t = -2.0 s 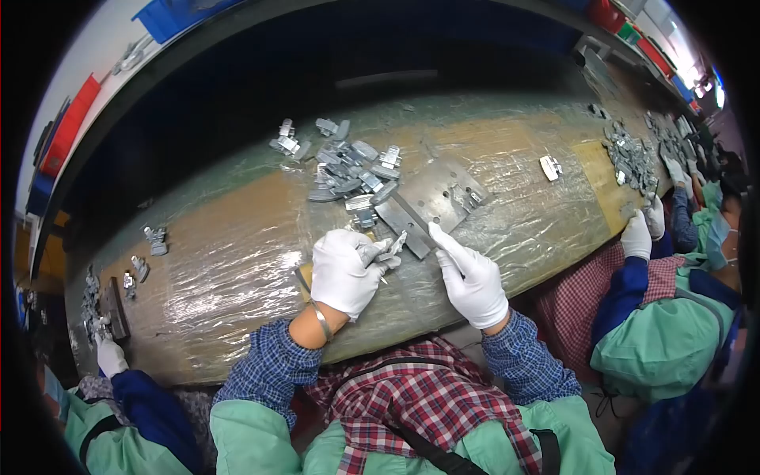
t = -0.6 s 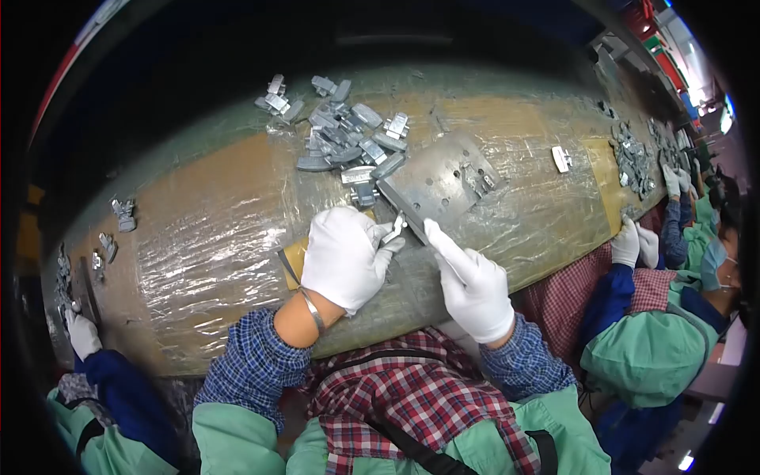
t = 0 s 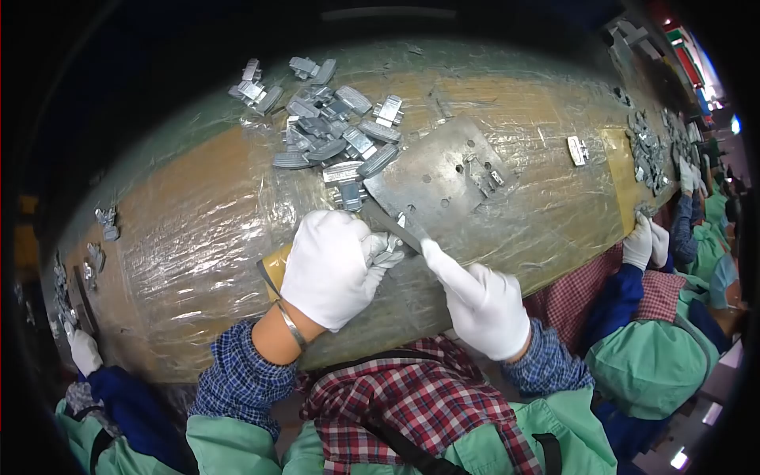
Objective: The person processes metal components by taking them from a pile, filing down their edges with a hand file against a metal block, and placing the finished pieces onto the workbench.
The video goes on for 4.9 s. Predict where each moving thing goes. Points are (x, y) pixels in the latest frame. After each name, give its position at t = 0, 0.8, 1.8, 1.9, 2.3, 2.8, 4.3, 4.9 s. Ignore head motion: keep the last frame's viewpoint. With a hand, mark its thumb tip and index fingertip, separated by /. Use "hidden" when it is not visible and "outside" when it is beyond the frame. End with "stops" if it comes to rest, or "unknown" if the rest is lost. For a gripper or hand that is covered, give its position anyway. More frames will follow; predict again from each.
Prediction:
flat metal hand file: (392, 222) (393, 224) (389, 188) (412, 180) (390, 161) (414, 217) (389, 208) (391, 233)
small grey metal component: (393, 239) (396, 237) (393, 239) (398, 247) (365, 245) (386, 234) (386, 241) (391, 236)
left hand: (391, 258)/(381, 249) (386, 258)/(383, 247) (388, 261)/(383, 245) (384, 266)/(387, 244) (383, 283)/(363, 216) (381, 245)/(368, 229) (394, 244)/(375, 241) (387, 249)/(371, 247)
right hand: (458, 287)/(424, 246) (465, 279)/(425, 241) (439, 240)/(425, 200) (431, 235)/(426, 212) (390, 239)/(390, 215) (454, 280)/(442, 248) (438, 282)/(420, 233) (438, 306)/(418, 261)

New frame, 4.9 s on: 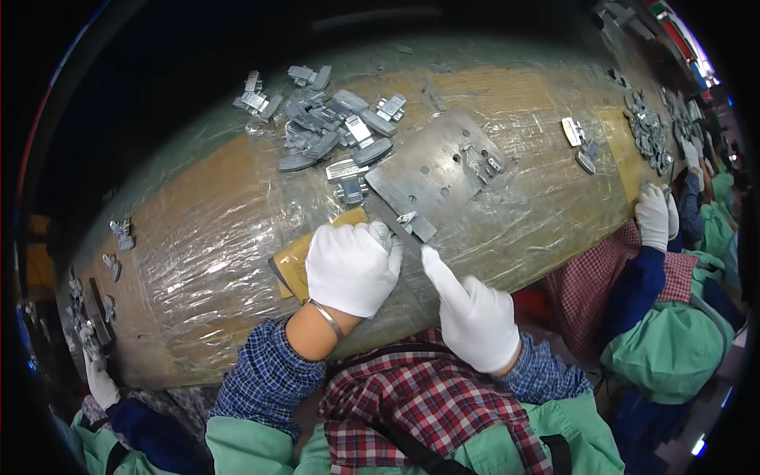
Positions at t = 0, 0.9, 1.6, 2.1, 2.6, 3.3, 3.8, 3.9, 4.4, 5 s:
flat metal hand file: (394, 223) (406, 238) (407, 197) (423, 201) (423, 170) (418, 173) (412, 179) stops
small grey metal component: (395, 228) (396, 225) (385, 235) (389, 236) (201, 240) (124, 267) stops
small grey metal component: (258, 103) (258, 103) (258, 103) (258, 103) (258, 103) (240, 115) (254, 152) (257, 161) (281, 217) (390, 221)
left hand: (392, 241)/(376, 240) (395, 233)/(377, 241) (394, 234)/(377, 235) (395, 233)/(378, 231) (179, 247)/(166, 244) (266, 122)/(240, 131) (256, 113)/(225, 134) (267, 121)/(230, 137) (298, 221)/(291, 205) (389, 244)/(371, 237)
right hand: (446, 294)/(420, 248) (454, 302)/(426, 257) (460, 272)/(439, 220) (471, 272)/(450, 223) (462, 234)/(452, 192) (455, 236)/(447, 197) (451, 238)/(442, 202) stops

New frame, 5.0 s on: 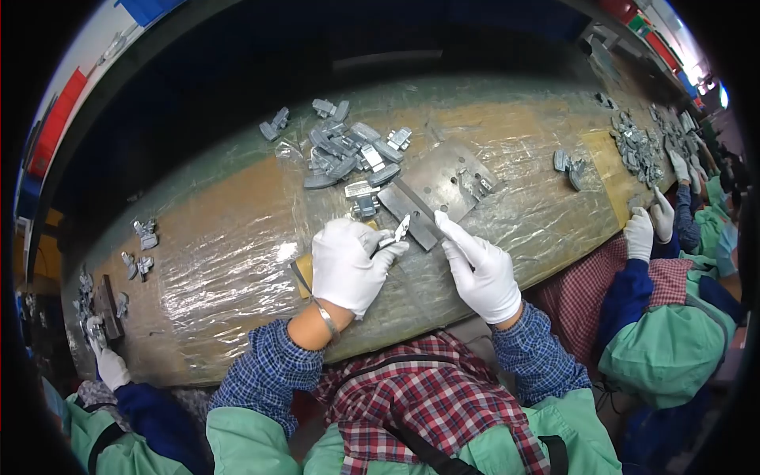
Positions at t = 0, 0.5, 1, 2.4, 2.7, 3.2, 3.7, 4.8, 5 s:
flat metal hand file: (416, 199) (383, 228) (381, 231) (404, 262) (399, 218) (400, 254) (409, 221) (419, 240) (417, 229)
left hand: (397, 252)/(382, 246) (391, 257)/(385, 249) (390, 244)/(381, 247) (386, 248)/(376, 250) (397, 250)/(389, 245) (392, 253)/(384, 249) (400, 253)/(389, 248) (404, 260)/(395, 244) (404, 257)/(397, 241)
right hand: (447, 248)/(439, 216) (433, 284)/(407, 245) (437, 292)/(409, 251) (446, 312)/(420, 276) (448, 280)/(423, 239) (449, 309)/(419, 271) (451, 272)/(431, 236) (479, 277)/(444, 244) (476, 277)/(440, 242)

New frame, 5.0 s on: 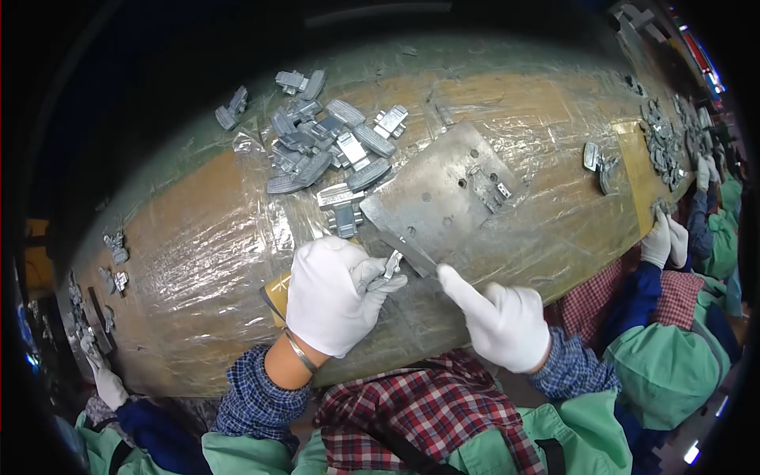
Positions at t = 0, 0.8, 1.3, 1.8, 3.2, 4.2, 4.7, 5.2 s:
flat metal hand file: (412, 246) (380, 218) (454, 173) (383, 265) (381, 278) (387, 236) (385, 263) (390, 267)
small grey metal component: (387, 270) (388, 269) (394, 240) (384, 239) (392, 241) (395, 249) (390, 246) (385, 242)
left hand: (394, 283)/(385, 269) (372, 298)/(381, 252) (374, 269)/(364, 251) (377, 268)/(367, 243) (385, 266)/(370, 238) (389, 269)/(373, 243) (379, 268)/(373, 244) (375, 266)/(370, 246)
right hand: (479, 305)/(440, 270) (390, 269)/(383, 246) (427, 257)/(425, 235) (435, 324)/(417, 289) (447, 342)/(406, 308) (438, 309)/(414, 268) (441, 332)/(410, 294) (440, 331)/(411, 293)

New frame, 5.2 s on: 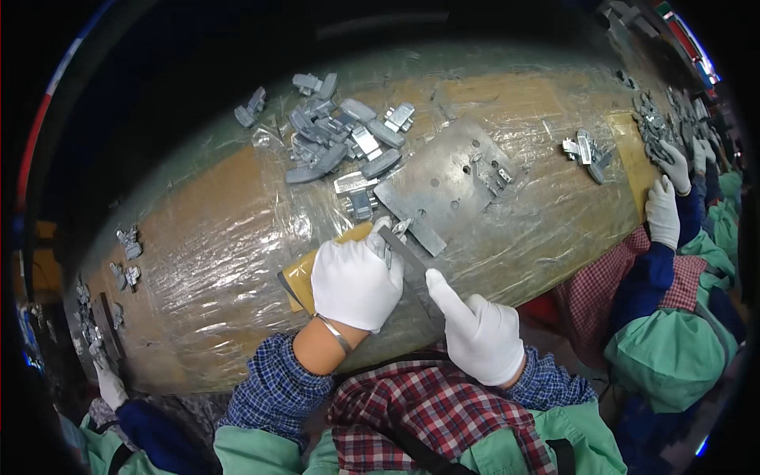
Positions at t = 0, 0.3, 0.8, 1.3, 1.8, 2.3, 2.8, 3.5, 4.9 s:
flat metal hand file: (403, 249) (398, 225) (420, 240) (410, 233) (446, 209) (439, 210) (439, 208) (426, 221) (389, 218)
small grey metal component: (395, 235) (394, 235) (391, 247) (379, 251) (340, 244) (136, 244) stops
small grey metal component: (249, 107) (249, 107) (249, 107) (249, 107) (249, 107) (249, 105) (226, 158) (392, 240) (397, 245)
left hand: (388, 249)/(383, 232) (390, 250)/(381, 229) (391, 249)/(383, 224) (390, 246)/(383, 225) (343, 247)/(338, 221) (251, 112)/(229, 102) (239, 163)/(224, 159) (393, 250)/(377, 236) (392, 251)/(380, 237)
right hand: (452, 312)/(424, 271) (451, 296)/(424, 250) (471, 303)/(443, 260) (467, 295)/(438, 253) (475, 275)/(470, 233) (472, 273)/(465, 238) (478, 279)/(469, 236) (463, 284)/(454, 248) (450, 295)/(416, 243)

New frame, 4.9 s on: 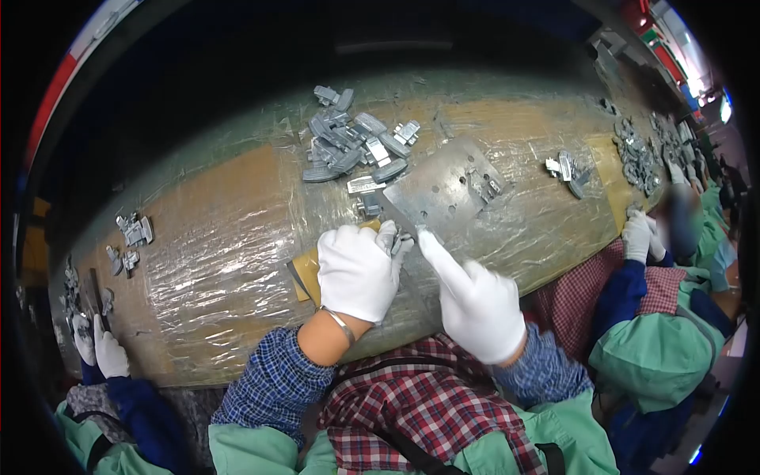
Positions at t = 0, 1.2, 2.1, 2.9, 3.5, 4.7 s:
flat metal hand file: (398, 214) (412, 244) (404, 224) (399, 202) (409, 232) (419, 186)
right hand: (449, 286)/(423, 234) (460, 307)/(435, 263) (445, 291)/(428, 244) (446, 280)/(425, 231) (455, 303)/(436, 256) (456, 246)/(443, 198)

